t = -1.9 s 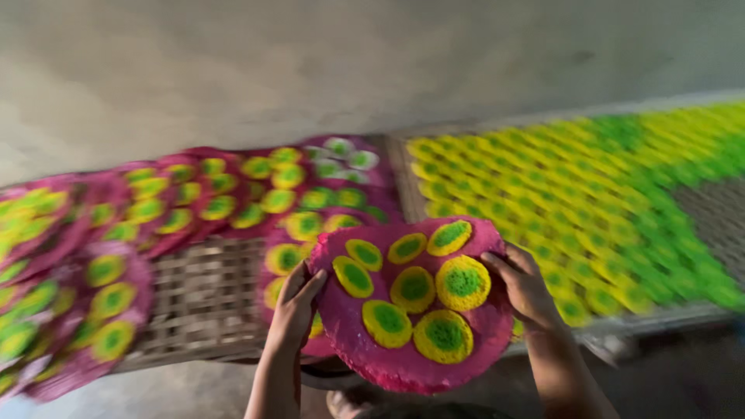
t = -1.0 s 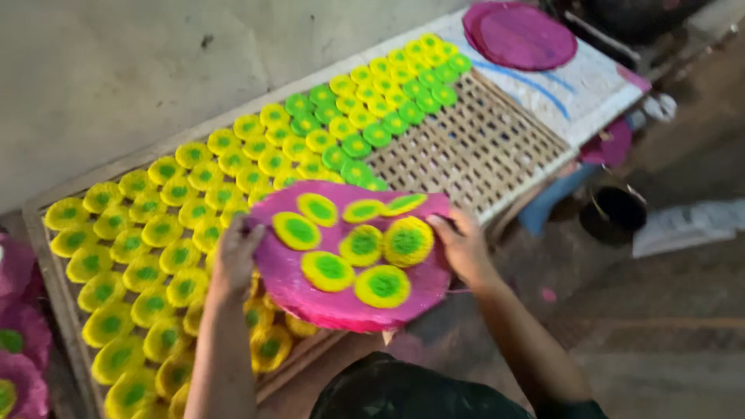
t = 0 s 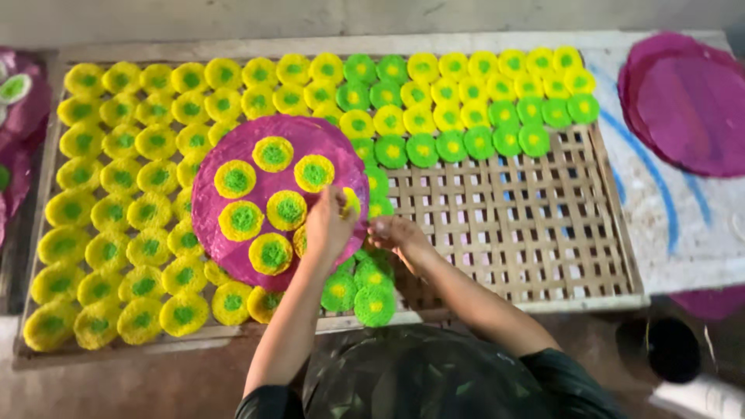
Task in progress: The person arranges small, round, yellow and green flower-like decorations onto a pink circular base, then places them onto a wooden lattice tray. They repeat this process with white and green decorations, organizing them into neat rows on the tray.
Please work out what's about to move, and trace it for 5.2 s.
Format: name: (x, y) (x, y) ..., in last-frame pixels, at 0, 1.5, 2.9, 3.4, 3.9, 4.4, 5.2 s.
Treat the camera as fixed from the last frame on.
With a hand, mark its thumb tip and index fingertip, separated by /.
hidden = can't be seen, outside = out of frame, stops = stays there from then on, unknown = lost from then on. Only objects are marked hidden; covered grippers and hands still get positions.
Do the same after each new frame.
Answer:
yellow disc with green center: (347, 205) (413, 168) stops
yellow disc with green center: (313, 173) (412, 201) (416, 229) stops
yellow disc with green center: (286, 209) (286, 209) (299, 204) (418, 255) (420, 261) (419, 263) (418, 267)
yellow disc with green center: (270, 254) (270, 254) (270, 254) (270, 254) (290, 246) (424, 258) (420, 300)
left hand: (355, 210)/(343, 199) (358, 209)/(347, 184) (290, 203)/(280, 190) (320, 224)/(300, 199) (284, 241)/(285, 225) (418, 271)/(409, 246) (282, 164)/(254, 148)
right hand: (380, 224)/(372, 226) (416, 196)/(412, 186) (419, 228)/(422, 207) (424, 255)/(415, 243) (423, 256)/(424, 237) (435, 262)/(425, 258) (446, 269)/(446, 249)

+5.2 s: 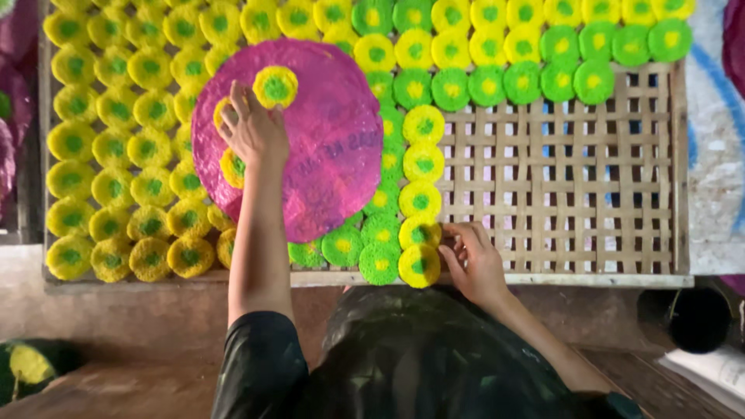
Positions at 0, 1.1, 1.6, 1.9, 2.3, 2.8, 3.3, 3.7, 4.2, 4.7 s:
pink round plastic sheet: (287, 140) (287, 140) (287, 140) (287, 140) (287, 140) (287, 140) (287, 140) (320, 160) (350, 169) (314, 162)
yellow disc with green center: (275, 87) (402, 112) (452, 130) (448, 131) (445, 130) stops
yellow disc with green center: (226, 114) (226, 114) (226, 114) (254, 114) (431, 130) (446, 176) (441, 170) stops
yellow disc with green center: (234, 166) (234, 166) (234, 166) (234, 166) (234, 166) (251, 162) (250, 163) (320, 173) (377, 186) (442, 217)
left hand: (278, 108)/(246, 87) (401, 134)/(387, 108) (252, 133)/(221, 123) (259, 126)/(240, 116) (413, 170)/(412, 142) (273, 175)/(255, 144) (251, 170)/(227, 159) (307, 200)/(299, 166) (339, 212)/(341, 180) (258, 198)/(242, 160)
right hand: (443, 249)/(447, 228) (415, 115)/(406, 115) (455, 133)/(466, 116) (438, 129)/(450, 107) (437, 127)/(439, 114) (454, 171)/(458, 156) (429, 164)/(434, 149) (325, 198)/(325, 177) (395, 188)/(397, 184) (449, 217)/(456, 204)

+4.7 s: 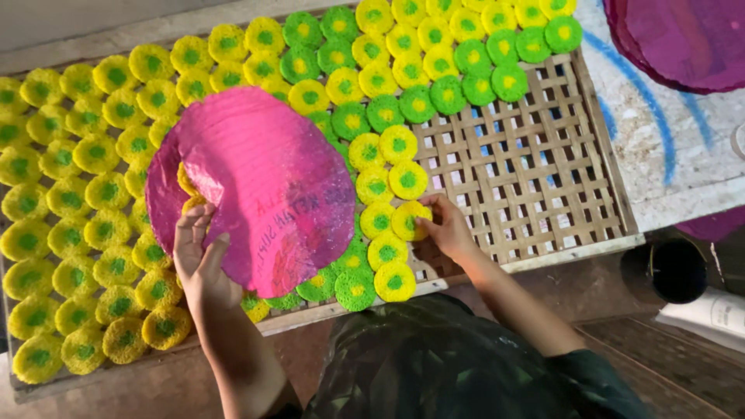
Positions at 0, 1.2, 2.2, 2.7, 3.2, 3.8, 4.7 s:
pink round plastic sheet: (268, 192) outside (633, 56) stops
yellow disc with green center: (395, 282) (401, 247) (371, 285) stops
yellow disc with green center: (410, 221) (394, 217) stops
yellow disc with green center: (283, 186) (283, 186) (280, 179) (398, 260) (397, 259) (395, 264) (394, 249)
yellow disc with green center: (259, 233) (259, 233) (259, 233) (255, 234) (254, 238) (359, 227) (405, 276)
left hand: (227, 242)/(204, 210) (435, 241)/(417, 224) (291, 184)/(274, 181) (282, 244)/(251, 226) (253, 254)/(226, 237) (368, 246)/(338, 216) (394, 281)/(384, 270)
right hand: (416, 219)/(419, 206) outside (411, 184)/(404, 176) (404, 254)/(396, 238) (406, 243)/(405, 223) (381, 223)/(366, 213) (404, 250)/(409, 232)

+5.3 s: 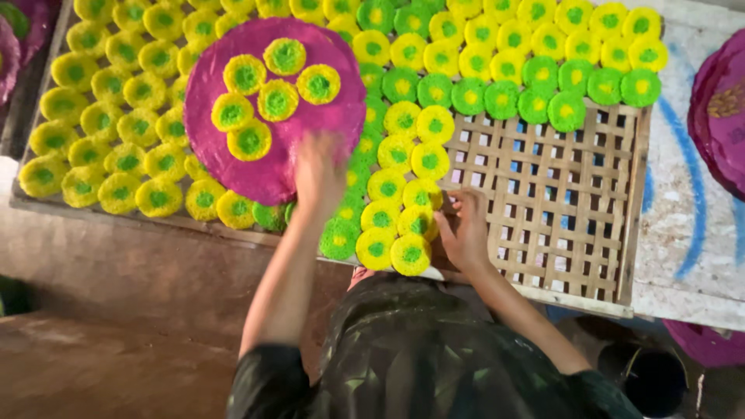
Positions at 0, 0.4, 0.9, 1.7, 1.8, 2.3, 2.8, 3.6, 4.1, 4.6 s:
yellow disc with green center: (318, 84) (317, 79) (506, 132) (596, 129) (596, 129) (601, 117) (607, 121) (626, 123) (615, 117) (615, 117)
yellow disc with green center: (284, 56) (284, 56) (284, 56) (377, 66) (453, 112) (526, 128) (564, 131) (580, 123) stops
yellow disc with green center: (244, 74) (244, 74) (244, 74) (244, 74) (244, 74) (244, 74) (244, 74) (244, 74) (229, 77) (448, 128)
yellow disc with green center: (277, 100) (277, 100) (277, 100) (277, 100) (277, 100) (277, 100) (287, 107) (265, 111) stops
left hand: (345, 158)/(334, 137) (317, 87)/(299, 75) (376, 101)/(359, 76) (383, 80)/(377, 59) (451, 129)/(442, 105) (332, 120)/(325, 102) (315, 132)/(306, 119) (257, 105)/(248, 89) (228, 85)/(209, 75) (385, 128)/(378, 104)
right hand: (436, 215)/(448, 196) (445, 198)/(449, 185) (519, 134)/(516, 127) (494, 123)/(491, 114) (489, 113)/(474, 112) (573, 124)/(578, 115) (573, 130)/(583, 117) (635, 120)/(668, 110) (506, 140)/(514, 124) (451, 124)/(453, 113)

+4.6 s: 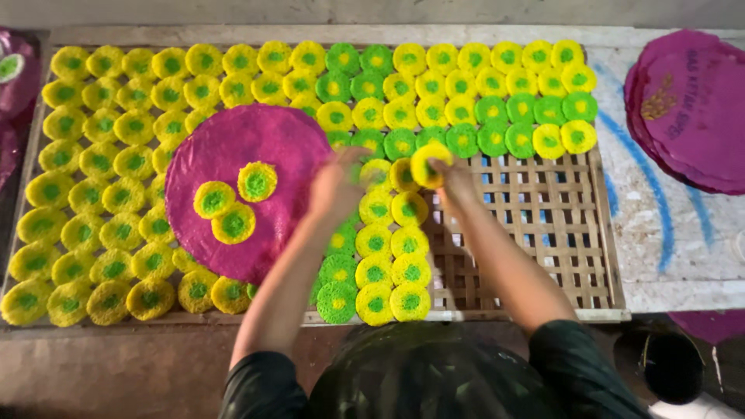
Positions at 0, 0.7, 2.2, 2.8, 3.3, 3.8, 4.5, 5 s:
pink round plastic sheet: (251, 192) (251, 192) (286, 208) (329, 222) (392, 202) (396, 208) (259, 207) (254, 190)
yellow disc with green center: (257, 182) (269, 178) (446, 202) stops
yellow disc with green center: (214, 200) (214, 200) hidden (347, 258) (355, 258) (356, 253) (213, 242) (370, 219)
yellow disc with green center: (234, 222) (234, 222) (290, 240) (373, 243) (397, 220) (393, 224) (429, 237) (436, 234)
left hand: (376, 177)/(364, 157) (273, 180)/(260, 174) (279, 236)/(276, 212) (366, 300)/(323, 258) (347, 265)/(336, 247) (396, 262)/(358, 219) (249, 235)/(207, 218) (361, 220)/(337, 180)
right hand: (432, 161)/(431, 151) (432, 171)/(440, 156) (387, 243)/(382, 233) (375, 245)/(370, 242) (412, 224)/(390, 212) (400, 220)/(389, 214) (434, 237)/(438, 219) (436, 233)/(429, 231)

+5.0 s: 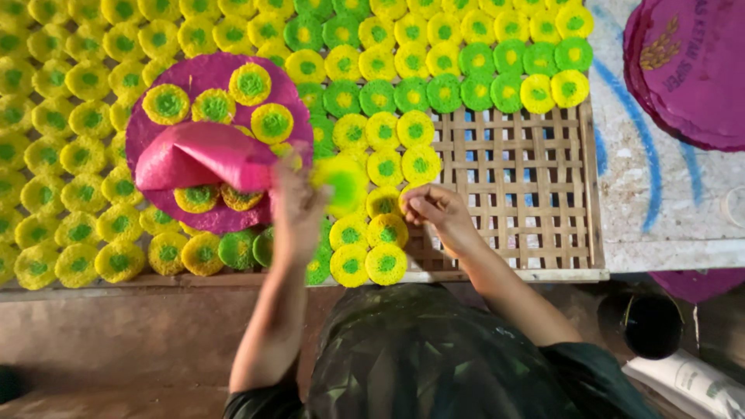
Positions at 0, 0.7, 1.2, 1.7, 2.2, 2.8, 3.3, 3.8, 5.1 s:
pink round plastic sheet: (204, 161) (204, 161) (203, 163) (434, 179) (658, 43) (673, 87) stops
yellow disc with green center: (339, 186) (420, 243) (404, 238) stops
yellow disc with green center: (414, 200) (421, 203) (420, 212) hidden hidden (399, 192) stops
yellow disc with green center: (286, 157) (286, 157) (286, 157) (286, 157) (286, 157) (286, 157) (255, 154) (395, 209) (406, 261)
left hand: (327, 187)/(299, 144) (291, 179)/(272, 149) (208, 121)/(207, 118) (432, 143)/(434, 117) (374, 131)/(357, 85) (250, 203)/(237, 185) (259, 156)/(242, 151) (336, 195)/(323, 172) (407, 226)/(413, 213)
right hand: (413, 199)/(407, 198) (425, 243)/(425, 225) (412, 217)/(418, 191) (444, 217)/(461, 131) outside (687, 154)/(715, 145) (519, 148)/(530, 136) (407, 212)/(405, 194) (412, 264)/(417, 242)

